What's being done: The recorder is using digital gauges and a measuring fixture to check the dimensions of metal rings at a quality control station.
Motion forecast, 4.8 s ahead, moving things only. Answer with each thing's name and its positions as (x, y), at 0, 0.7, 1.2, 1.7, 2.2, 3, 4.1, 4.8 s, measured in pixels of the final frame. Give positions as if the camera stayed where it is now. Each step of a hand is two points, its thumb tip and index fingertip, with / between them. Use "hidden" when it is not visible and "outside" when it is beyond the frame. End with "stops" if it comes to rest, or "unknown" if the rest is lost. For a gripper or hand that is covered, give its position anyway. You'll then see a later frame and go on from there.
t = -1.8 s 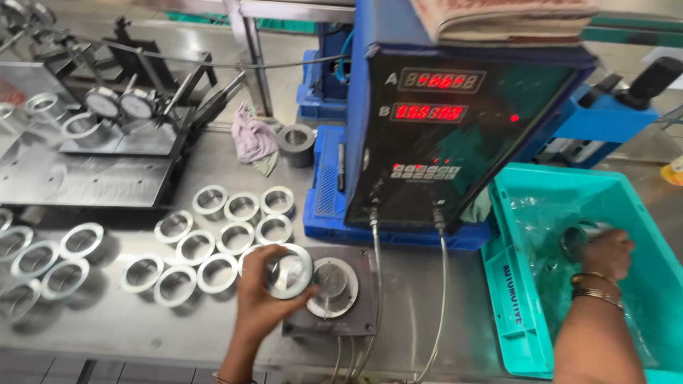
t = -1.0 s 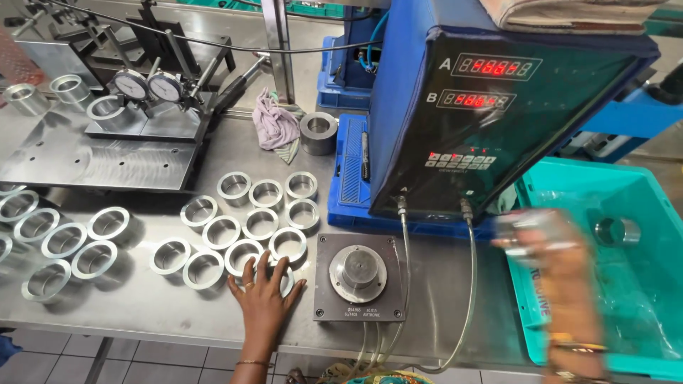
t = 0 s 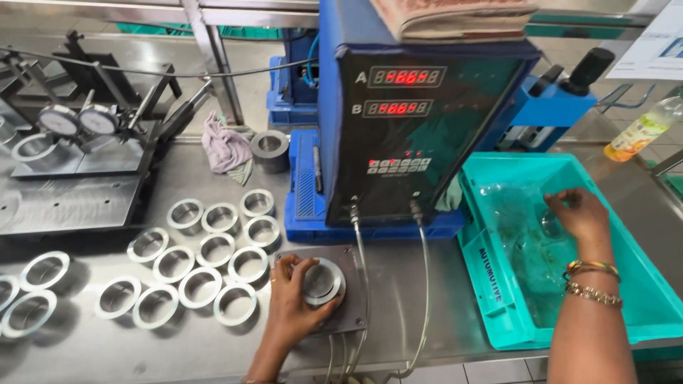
flanged metal ring: (319, 282) (328, 265) (333, 258) (201, 331) (216, 331) (222, 336) stops
flanged metal ring: (555, 222) (573, 209) (491, 219) (269, 276) (277, 287) (300, 279) (322, 301) (37, 339)
flanged metal ring: (148, 245) (148, 245) (148, 245) (148, 245) (148, 245) (148, 245) (148, 245) (235, 285)
left hand: (335, 302)/(314, 262) (352, 285)/(332, 235) (356, 274)/(330, 236) (214, 339)/(183, 318) (232, 339)/(202, 321) (296, 320)/(287, 309) (349, 327)/(347, 273) (105, 334)/(107, 299)
right hand: (543, 197)/(561, 200) (561, 197)/(564, 203) (490, 219)/(487, 205) (279, 289)/(292, 276) (287, 300)/(303, 274) (315, 300)/(315, 258) (388, 298)/(388, 286) (211, 298)/(221, 291)

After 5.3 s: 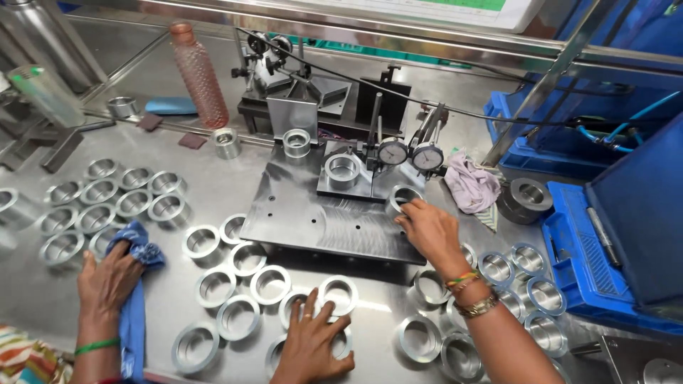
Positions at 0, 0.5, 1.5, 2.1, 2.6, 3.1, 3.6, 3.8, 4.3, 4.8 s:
flanged metal ring: (419, 338) (419, 338) (443, 238) (410, 190) (426, 187) (410, 185) (381, 308) (375, 311) (382, 294) (382, 294)
flanged metal ring: (333, 343) (333, 323) (328, 310) hidden hidden hidden hidden hidden hidden hidden
flanged metal ring: (482, 264) (482, 264) (482, 264) (482, 264) (482, 264) (482, 264) (482, 264) (482, 264) (485, 278) (487, 258)
flanged metal ring: (430, 288) (430, 288) (430, 288) (430, 288) (455, 301) (437, 303) (428, 207) (428, 199) (429, 194) (425, 317)
flanged metal ring: (407, 201) (436, 175) (367, 338) hidden hidden hidden hidden hidden hidden hidden
left hand: (350, 357)/(348, 317) (348, 339)/(344, 309) (157, 259)/(167, 251) (225, 238)/(259, 246) (428, 209)/(433, 191) (413, 213)/(411, 199) (376, 347)/(375, 328) (366, 342)/(362, 332) (437, 225)/(436, 194) (420, 337)/(419, 324)
right hand: (396, 218)/(404, 211) (425, 201)/(427, 189) (432, 259)/(443, 258) (403, 208)/(405, 195) (442, 332)/(450, 314) (444, 317)/(442, 313) (421, 225)/(426, 216) (424, 217)/(425, 208) (478, 283)/(493, 277) (478, 266)/(489, 262)

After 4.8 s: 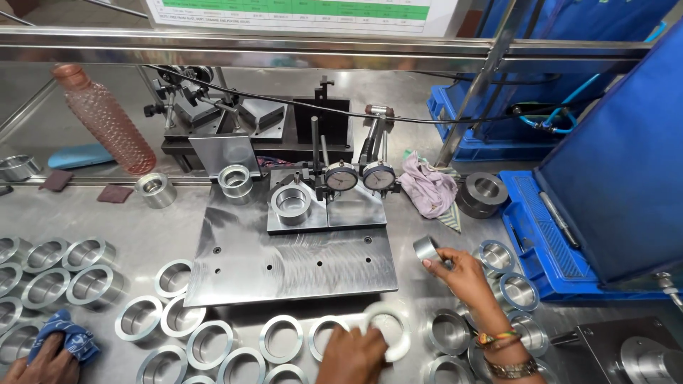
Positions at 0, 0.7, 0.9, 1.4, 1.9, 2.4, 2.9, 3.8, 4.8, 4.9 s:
flanged metal ring: (449, 331) (449, 334) (449, 335) (449, 336) (379, 256) (341, 219) (331, 266) outside outside hidden
flanged metal ring: (330, 338) (330, 338) (330, 338) (330, 338) (330, 338) (330, 338) outside outside outside outside
flanged metal ring: (429, 253) (349, 214) (350, 212) (364, 218) (385, 321) (370, 333) (370, 333) hidden hidden hidden
flanged metal ring: (384, 331) (363, 375) (363, 376) (363, 376) (363, 376) (363, 376) outside outside outside outside
flanged metal ring: (282, 338) (282, 338) (282, 338) (282, 338) (282, 338) (282, 338) (282, 338) (266, 362) (164, 358) (147, 353)
flanged metal ring: (231, 382) (231, 382) (231, 382) (231, 382) (231, 382) (231, 382) (231, 382) outside outside outside
flanged metal ring: (210, 345) (210, 345) (210, 345) (210, 345) (210, 345) (210, 345) (210, 345) outside outside outside
left hand: (382, 360)/(378, 347) (364, 356)/(344, 361) (365, 309)/(354, 300) (371, 246)/(365, 234) (389, 355)/(382, 342) (367, 360)/(351, 362) outside/(346, 354) outside outside outside
right hand: (423, 263)/(432, 254) (348, 232)/(348, 220) (361, 225)/(359, 206) (427, 350)/(440, 340) (379, 272)/(390, 257) (349, 238)/(350, 226) (340, 263)/(348, 248) outside outside outside

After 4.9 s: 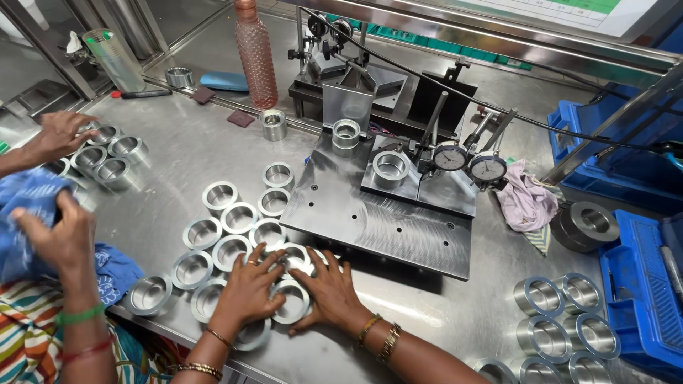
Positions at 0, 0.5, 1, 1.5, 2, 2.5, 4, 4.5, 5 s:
flanged metal ring: (288, 302) (260, 250) hidden hidden hidden hidden hidden hidden hidden
flanged metal ring: (539, 297) (539, 297) (540, 278) (475, 261) (382, 280) (356, 277) (445, 187) (461, 187) (400, 247)
flanged metal ring: (577, 291) (577, 291) (577, 291) (538, 253) (477, 270) (401, 237) stops
flanged metal ring: (597, 335) (597, 335) (597, 335) (553, 284) (494, 305) (427, 257) stops
flanged metal ring: (597, 368) (597, 368) (565, 343) (539, 322) (496, 347) (463, 328) (452, 313) stops
flanged metal ring: hidden hidden hidden (505, 380) (438, 346) (372, 314) stops
flanged metal ring: (268, 234) (239, 194) hidden hidden hidden hidden hidden hidden hidden
flanged metal ring: (232, 253) (205, 212) hidden hidden hidden hidden hidden hidden hidden
flanged metal ring: (211, 300) (181, 266) hidden hidden hidden hidden hidden hidden hidden
flanged metal ring: (239, 218) (208, 182) hidden hidden hidden hidden hidden hidden hidden
left hand: (282, 296)/(283, 264) (260, 248)/(259, 227) (596, 342)/(591, 309) (536, 315)/(526, 290) (460, 302)/(440, 278) (368, 293)/(363, 270) (437, 205)/(447, 182) (464, 201)/(466, 192) (392, 270)/(399, 254)
right hand: (292, 340)/(293, 270) (278, 273)/(274, 240) (566, 372)/(597, 358) outside/(504, 348) outside/(458, 357) (474, 354)/(466, 340) (461, 259)/(468, 257) outside (461, 265)/(473, 266)

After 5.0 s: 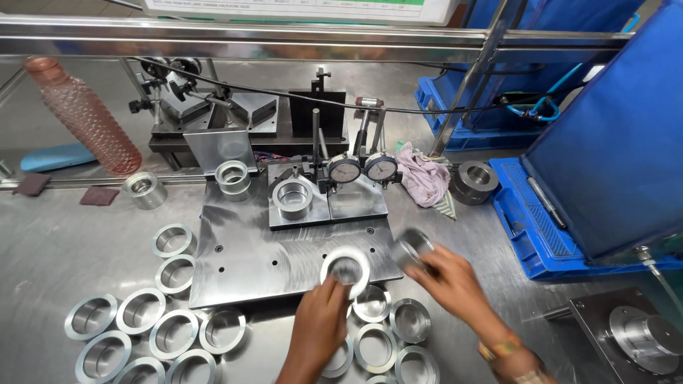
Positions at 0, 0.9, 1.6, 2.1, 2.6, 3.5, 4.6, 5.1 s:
flanged metal ring: (410, 320) (410, 320) (440, 281) (369, 204) (357, 214) (277, 335) (253, 345) (253, 345)
flanged metal ring: (343, 356) (343, 356) (343, 356) (343, 356) (343, 356) (336, 335) (357, 190) (354, 250)
left hand: (346, 305)/(347, 286) (356, 274)/(350, 249) (202, 340)/(215, 320) (48, 374)/(51, 349) unknown
right hand: (408, 273)/(419, 267) (397, 250)/(393, 244) (435, 305)/(441, 295) (365, 227)/(369, 215) (357, 240)/(363, 230) (337, 368)/(340, 351) (352, 206)/(358, 196) (356, 279)/(366, 269)

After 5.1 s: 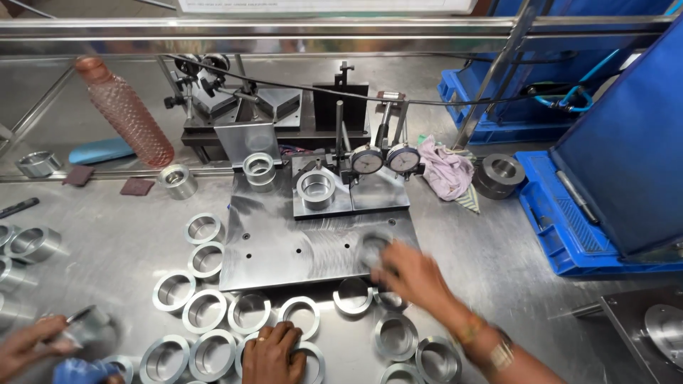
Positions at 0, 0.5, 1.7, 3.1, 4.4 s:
flanged metal ring: (353, 295) (353, 295) (382, 195) (333, 317) hidden
flanged metal ring: (391, 295) (391, 295) (391, 295) (393, 226) (400, 230)
flanged metal ring: (395, 336) (395, 336) (395, 336) (395, 336) (443, 317)
flanged metal ring: (375, 249) (334, 352) (329, 361) hidden hidden
left hand: (293, 358)/(296, 330) (283, 346)/(283, 322) (390, 349)/(389, 339) (346, 331)/(336, 321) (396, 261)/(391, 248)
right hand: (376, 276)/(386, 267) (349, 350)/(351, 336) (376, 218)/(381, 208) (382, 249)/(391, 240) (450, 343)/(444, 333)

